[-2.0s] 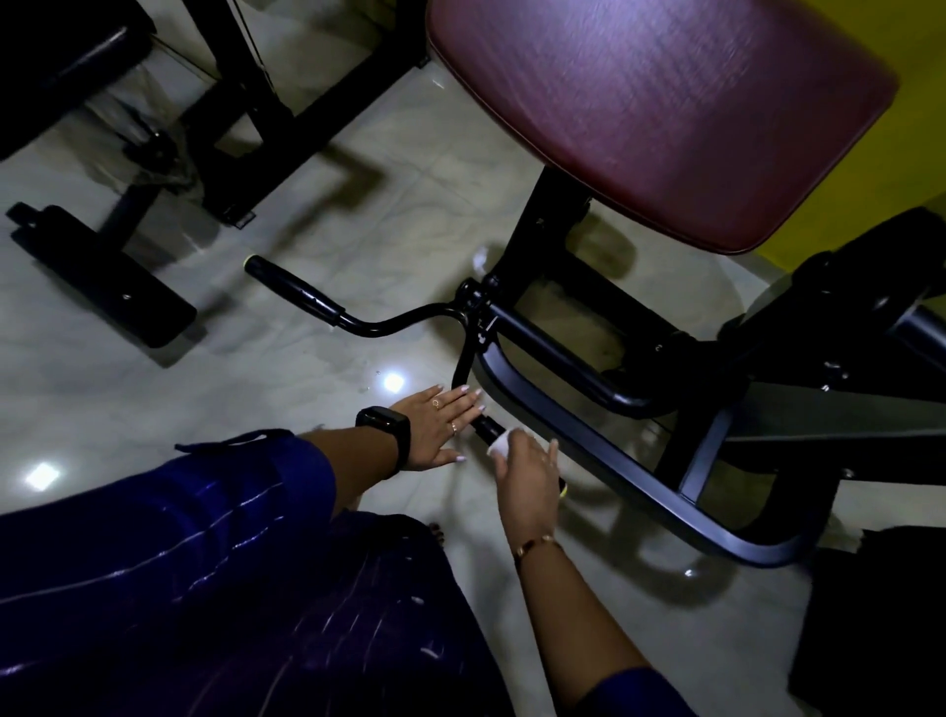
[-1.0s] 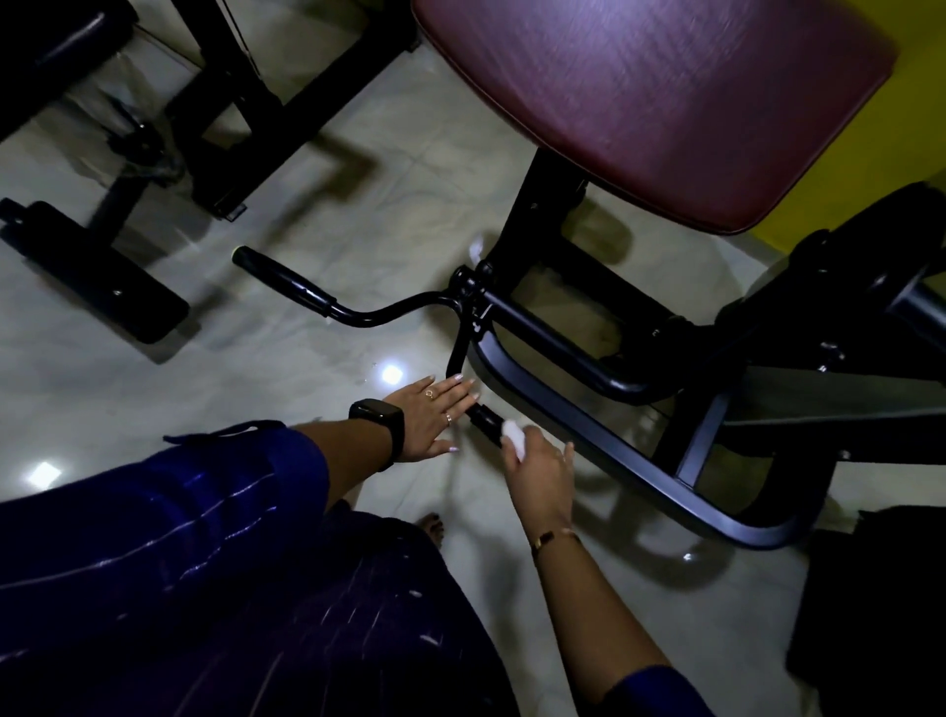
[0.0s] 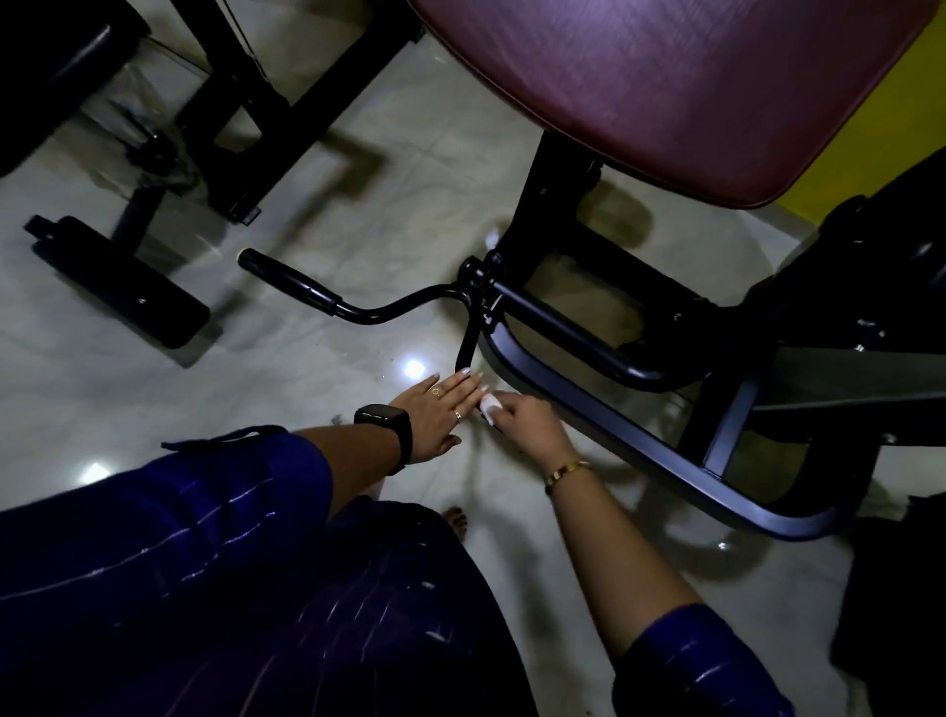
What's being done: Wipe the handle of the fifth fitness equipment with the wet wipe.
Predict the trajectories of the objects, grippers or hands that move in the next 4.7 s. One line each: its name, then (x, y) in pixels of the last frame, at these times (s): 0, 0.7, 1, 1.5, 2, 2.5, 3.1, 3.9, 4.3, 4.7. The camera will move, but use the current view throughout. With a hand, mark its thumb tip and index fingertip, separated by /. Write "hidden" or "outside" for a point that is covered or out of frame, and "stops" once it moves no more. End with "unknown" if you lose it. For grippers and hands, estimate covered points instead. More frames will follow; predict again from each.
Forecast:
white wet wipe: (489, 407) (503, 477) (492, 436) (511, 446) (560, 482) (563, 470) (580, 478) (578, 459) (571, 467) (556, 488)
left hand: (461, 435)/(483, 380) (467, 435)/(486, 395) (471, 432)/(510, 395) (470, 432)/(516, 400) (498, 466)/(557, 456) stops
right hand: (489, 406)/(488, 407) (526, 478)/(506, 468) (556, 464)/(495, 425) (567, 481)/(510, 436) (606, 509)/(571, 474) (587, 483)/(573, 464) (565, 473)/(558, 468) (581, 465)/(584, 446) (569, 468)/(565, 448) (556, 485)/(554, 471)

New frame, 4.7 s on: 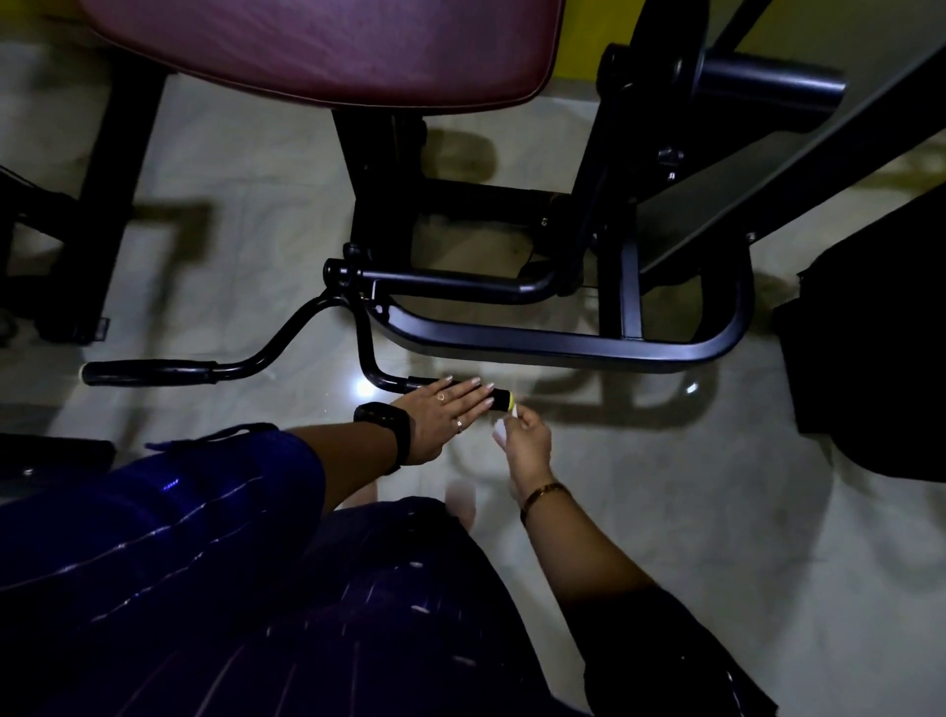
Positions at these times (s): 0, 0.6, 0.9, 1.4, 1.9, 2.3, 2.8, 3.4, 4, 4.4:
white wet wipe: (504, 423) (506, 389) (506, 392) (477, 389) (431, 382) (428, 383) (424, 384) (415, 390) (415, 393) (447, 388)
left hand: (443, 428)/(490, 392) (443, 428)/(488, 394) (415, 412)/(459, 375) (361, 414)/(396, 361) (393, 383)/(406, 351) stops
right hand: (502, 420)/(495, 410) (512, 412)/(493, 387) (514, 440)/(509, 398) (472, 474)/(471, 407) (433, 432)/(422, 385) (432, 394)/(426, 363) (431, 384)/(430, 366) (418, 403)/(416, 382) (412, 418)/(418, 381) (427, 398)/(446, 380)

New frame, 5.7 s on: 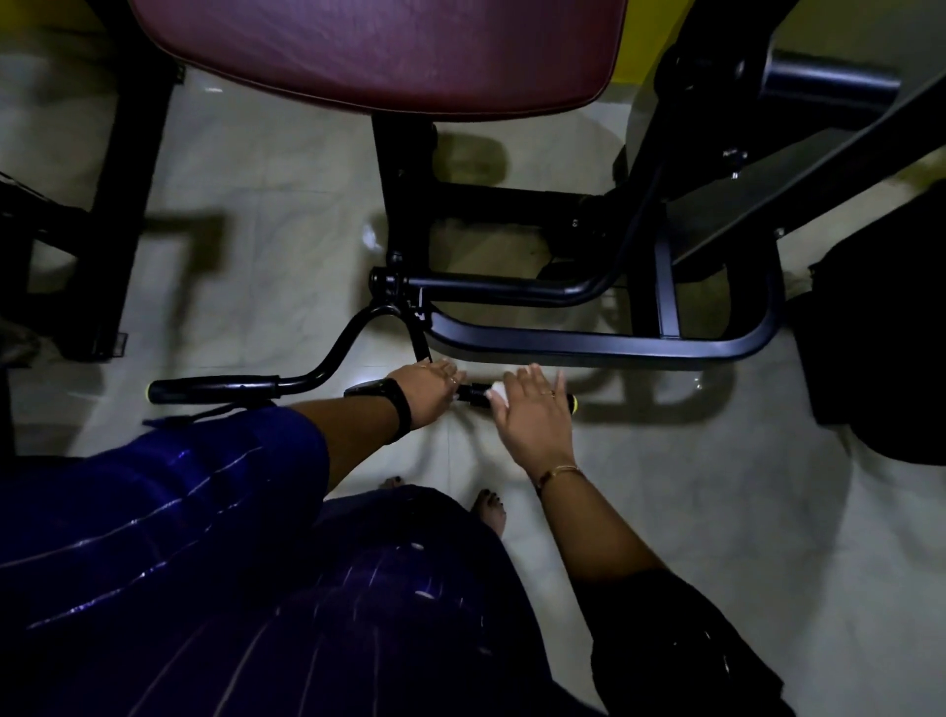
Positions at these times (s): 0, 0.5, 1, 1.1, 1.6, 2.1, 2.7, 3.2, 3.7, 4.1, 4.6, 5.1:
white wet wipe: (500, 392) (478, 392) (523, 401) (497, 400) (514, 400) (493, 395) (477, 415) (561, 408) (530, 402) (505, 398) (527, 413) (548, 428)
right hand: (494, 390)/(509, 374) (476, 426)/(480, 388) (538, 424)/(533, 396) (509, 415)/(504, 395) (524, 407)/(527, 388) (510, 415)/(497, 384) (528, 416)/(481, 401) (568, 393)/(562, 387) (493, 402)/(525, 381) (464, 454)/(496, 399) (463, 386)/(488, 388) (570, 383)/(553, 396)

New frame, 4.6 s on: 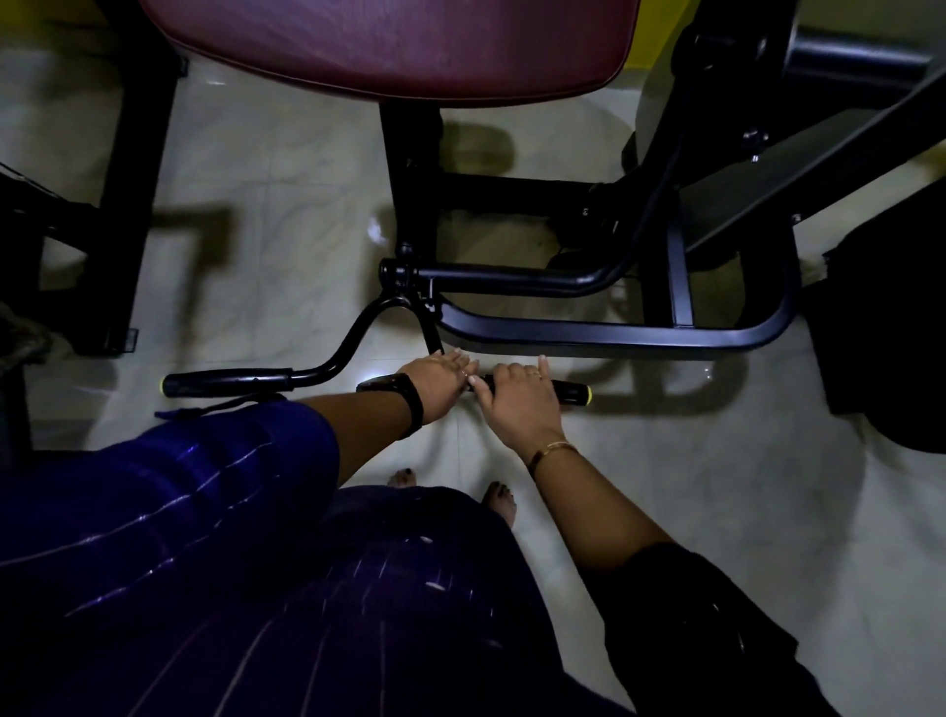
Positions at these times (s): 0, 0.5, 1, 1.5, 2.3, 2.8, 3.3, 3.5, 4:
white wet wipe: (540, 404) (562, 419) (546, 384) (581, 383) (535, 376) (485, 371) (453, 353) (423, 341) (352, 341)
left hand: (461, 379)/(472, 354) (459, 375)/(473, 347) (462, 376)/(474, 347) (461, 376)/(473, 349) (463, 376)/(475, 355) (449, 363)/(465, 364) (431, 349)/(436, 351) (397, 341)/(402, 335) (316, 352)/(329, 351)
right hand: (476, 378)/(501, 379) (585, 374)/(566, 387) (604, 388)/(553, 372) (521, 403)/(563, 380) (545, 423)/(528, 380) (500, 389)/(485, 361) (475, 366)/(461, 344) (450, 347)/(434, 328) (384, 343)/(365, 320)

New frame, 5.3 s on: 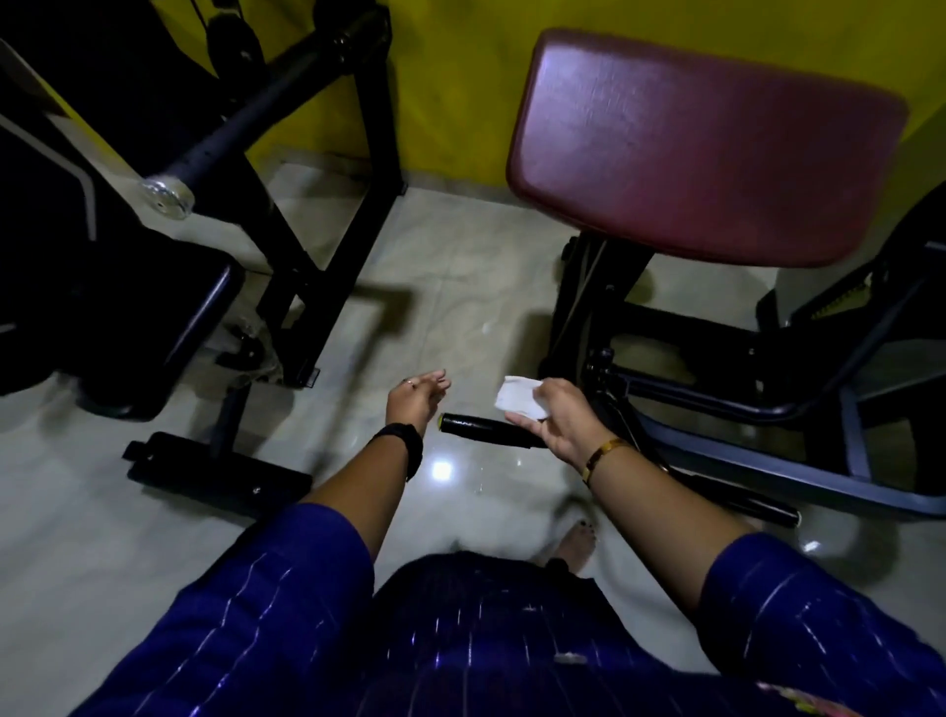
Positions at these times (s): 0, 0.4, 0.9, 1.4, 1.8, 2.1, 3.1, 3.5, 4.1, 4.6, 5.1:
white wet wipe: (520, 396) (460, 404) (480, 419) (497, 432) (475, 423) (483, 424) (508, 430) (506, 427) (480, 422) (444, 416) (456, 417)
left hand: (438, 388)/(446, 383) (427, 413)/(442, 412) (416, 399)/(437, 408) (423, 396)/(443, 407) (420, 394)/(439, 407) (447, 425)/(444, 407) (431, 456)/(444, 398) (431, 452)/(442, 397) (427, 404)/(433, 408) (419, 394)/(431, 399) (400, 389)/(419, 406)
right hand: (529, 396)/(528, 385) (485, 417)/(466, 401) (488, 444)/(493, 413) (490, 450)/(504, 410) (486, 442)/(479, 406) (463, 421)/(463, 400) (505, 431)/(520, 429) (495, 463)/(510, 423) (493, 442)/(482, 410) (473, 437)/(450, 421) (458, 424)/(442, 413)

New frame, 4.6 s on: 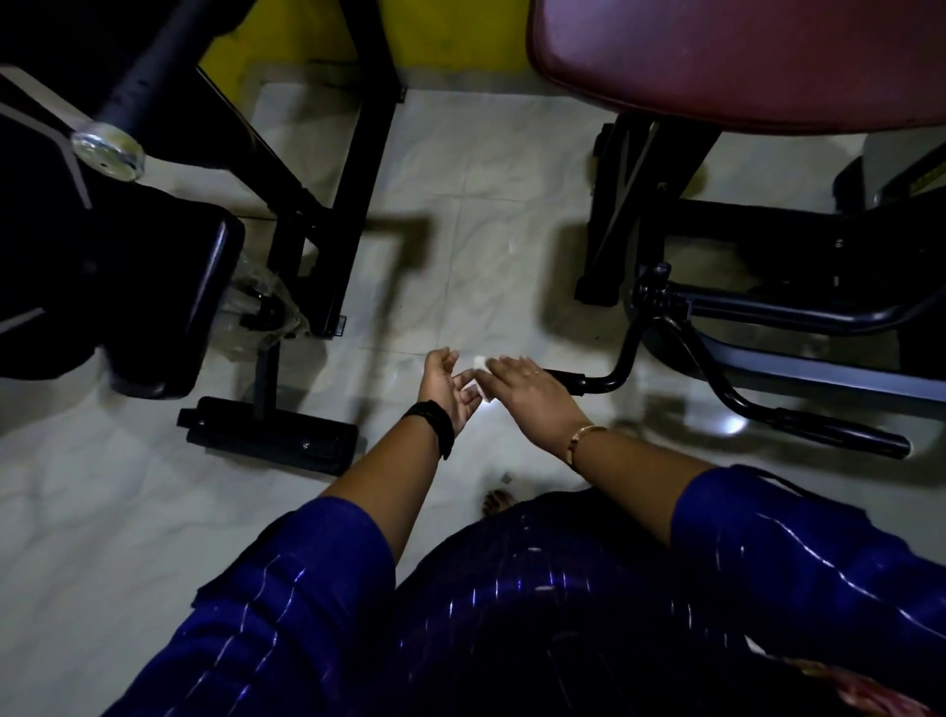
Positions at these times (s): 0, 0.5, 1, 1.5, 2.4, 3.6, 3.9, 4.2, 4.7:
white wet wipe: (482, 370) (496, 370) (510, 370) (524, 371) (560, 379) (506, 394) (569, 402) (511, 397) (560, 369)
left hand: (451, 349)/(465, 351) (429, 345)/(453, 358) (433, 340)/(466, 355) (456, 339)/(486, 357) (507, 406)/(496, 348) (487, 420)/(495, 358) stops
right hand: (517, 390)/(489, 374) (498, 377)/(479, 365) (520, 401)/(499, 398) (545, 414)/(526, 380) (562, 403)/(563, 371) (552, 367)/(486, 370) (626, 373)/(573, 373) (521, 357)/(501, 363) (559, 394)/(559, 353)

